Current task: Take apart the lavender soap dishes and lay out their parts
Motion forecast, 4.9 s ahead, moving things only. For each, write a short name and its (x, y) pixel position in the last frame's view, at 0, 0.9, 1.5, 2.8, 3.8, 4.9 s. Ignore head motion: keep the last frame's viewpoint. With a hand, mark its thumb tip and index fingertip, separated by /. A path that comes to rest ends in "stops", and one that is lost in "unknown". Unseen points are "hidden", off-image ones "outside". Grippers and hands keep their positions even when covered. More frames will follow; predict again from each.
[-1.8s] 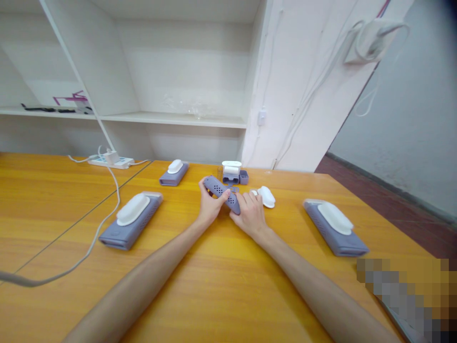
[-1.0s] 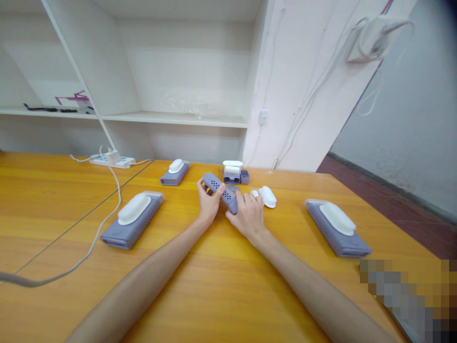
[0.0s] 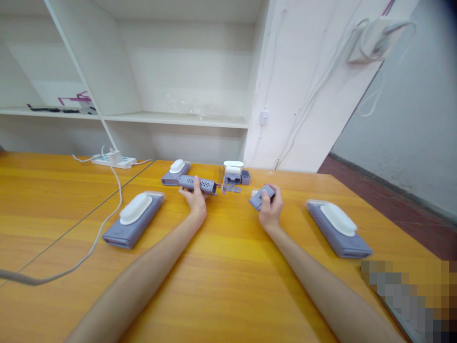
lavender hollow dish body with keyhole slots: (198, 185) (236, 194) (236, 197) (221, 187) stops
lavender oval end cup: (261, 197) (260, 186) (258, 194) (238, 199) (239, 201) (234, 208)
lavender perforated flat plate: hidden (267, 152) (246, 180) (230, 234) (266, 225) (254, 178)
thin wire spring: hidden (264, 167) hidden (233, 218) (255, 215) (245, 188)
left hand: (196, 178)/(188, 181) (237, 206)/(235, 183) (238, 210)/(239, 195) (234, 203)/(240, 198) (232, 200)/(234, 195) (229, 197)/(230, 191)
right hand: (265, 191)/(267, 186) (255, 191)/(269, 182) (252, 195)/(260, 185) (242, 205)/(237, 192) (238, 208)/(238, 190) (249, 196)/(261, 181)

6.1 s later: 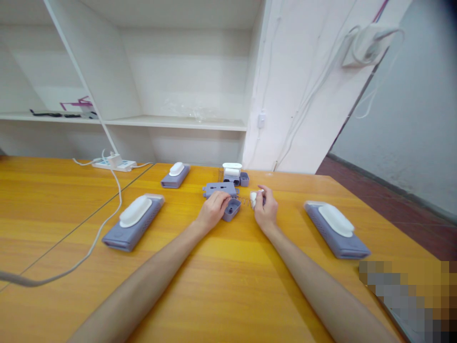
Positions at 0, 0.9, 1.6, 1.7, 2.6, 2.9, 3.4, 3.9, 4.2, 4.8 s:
lavender hollow dish body with keyhole slots: (219, 189) (219, 189) (219, 189) (219, 189) (221, 191) (220, 191) (221, 192) (214, 192) (215, 194) (216, 200)
lavender perforated flat plate: hidden hidden (251, 211) (250, 213) (249, 223) stops
thin wire spring: (245, 201) (245, 201) (242, 199) (242, 200) (243, 202) (242, 202) (242, 202) (241, 202) (241, 202) (229, 216)
left hand: (229, 201)/(230, 199) (225, 198)/(225, 202) (224, 196)/(222, 195) (224, 196)/(223, 195) (218, 192)/(219, 190) (214, 189)/(207, 183) (205, 191)/(202, 187) (195, 188)/(194, 186) (194, 189)/(193, 186) (201, 188)/(196, 187)
right hand: (259, 192)/(258, 187) (263, 193)/(260, 187) (254, 195)/(252, 194) (252, 196)/(251, 191) (248, 198)/(249, 194) (248, 199)/(250, 188) (249, 199)/(250, 187) (249, 199)/(250, 186) (248, 199)/(249, 187) (235, 207)/(239, 196)

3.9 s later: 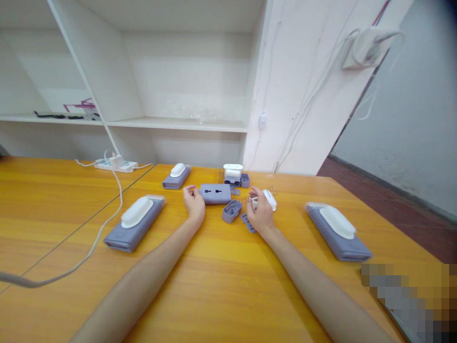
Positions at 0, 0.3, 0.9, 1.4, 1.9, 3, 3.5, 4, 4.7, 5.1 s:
lavender hollow dish body with keyhole slots: (215, 193) (216, 195) (217, 201) (223, 207) (242, 185) (284, 184) (284, 186) (288, 187) stops
thin wire spring: (242, 203) (242, 203) (229, 217) (234, 217) (256, 194) hidden hidden hidden (276, 193) (276, 193)
left hand: (196, 189)/(195, 187) (195, 190)/(194, 187) (202, 189)/(197, 188) (211, 188)/(206, 188) (203, 183)/(206, 188) stops
right hand: (250, 200)/(251, 188) (249, 200)/(250, 188) (236, 208)/(240, 197) (237, 206)/(237, 200) (256, 187)/(259, 184) (295, 187)/(294, 182) (296, 192)/(297, 189) (301, 184)/(305, 181) (291, 187)/(286, 184) (284, 187)/(282, 182)

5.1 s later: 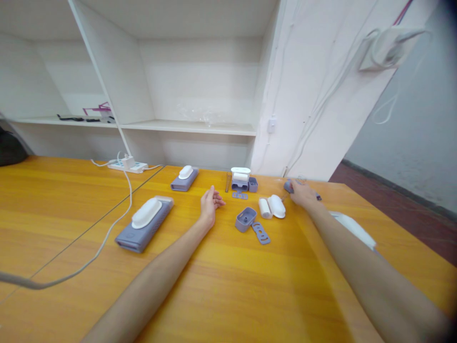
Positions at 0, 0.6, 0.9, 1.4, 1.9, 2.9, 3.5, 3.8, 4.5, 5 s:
lavender hollow dish body with keyhole slots: (298, 190) (301, 189) (300, 190) (311, 193) (314, 193) hidden (301, 188) stops
right hand: (294, 193)/(292, 188) (296, 191)/(294, 185) (294, 189)/(296, 184) (295, 189)/(298, 184) (296, 189)/(301, 186) unknown

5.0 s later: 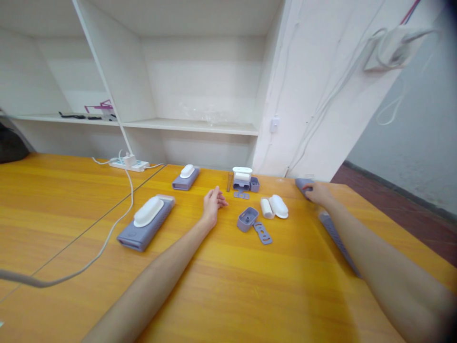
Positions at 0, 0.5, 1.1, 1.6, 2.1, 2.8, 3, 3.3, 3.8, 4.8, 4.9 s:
thin wire spring: hidden hidden hidden hidden hidden (288, 196) (283, 185) (289, 189) hidden hidden hidden
right hand: (310, 193)/(303, 190) (297, 187)/(298, 191) (299, 180)/(298, 186) (301, 181)/(307, 181) (290, 189)/(293, 184) (292, 194)/(295, 194) (294, 193)/(292, 191) (298, 194)/(297, 195) (295, 189)/(297, 191) (279, 204)/(274, 194) (280, 206)/(275, 195)

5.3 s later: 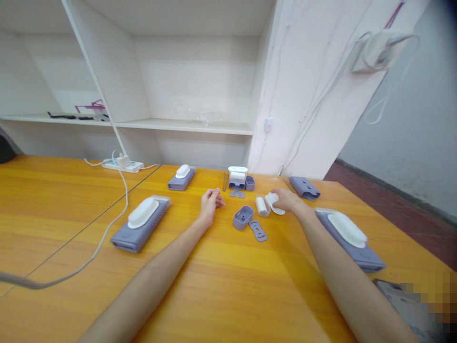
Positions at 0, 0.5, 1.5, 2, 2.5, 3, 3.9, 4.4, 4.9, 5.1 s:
white oval lid: (275, 204) (279, 201) (306, 182) (305, 182) (305, 182) (304, 180) stops
right hand: (277, 204)/(271, 192) (276, 203)/(276, 195) (305, 186)/(308, 181) (307, 183)/(305, 178) (306, 184)/(304, 178) (304, 184)/(306, 178) (295, 176)/(294, 172) (271, 183)/(272, 185) (266, 208)/(263, 197) (270, 205)/(266, 194)

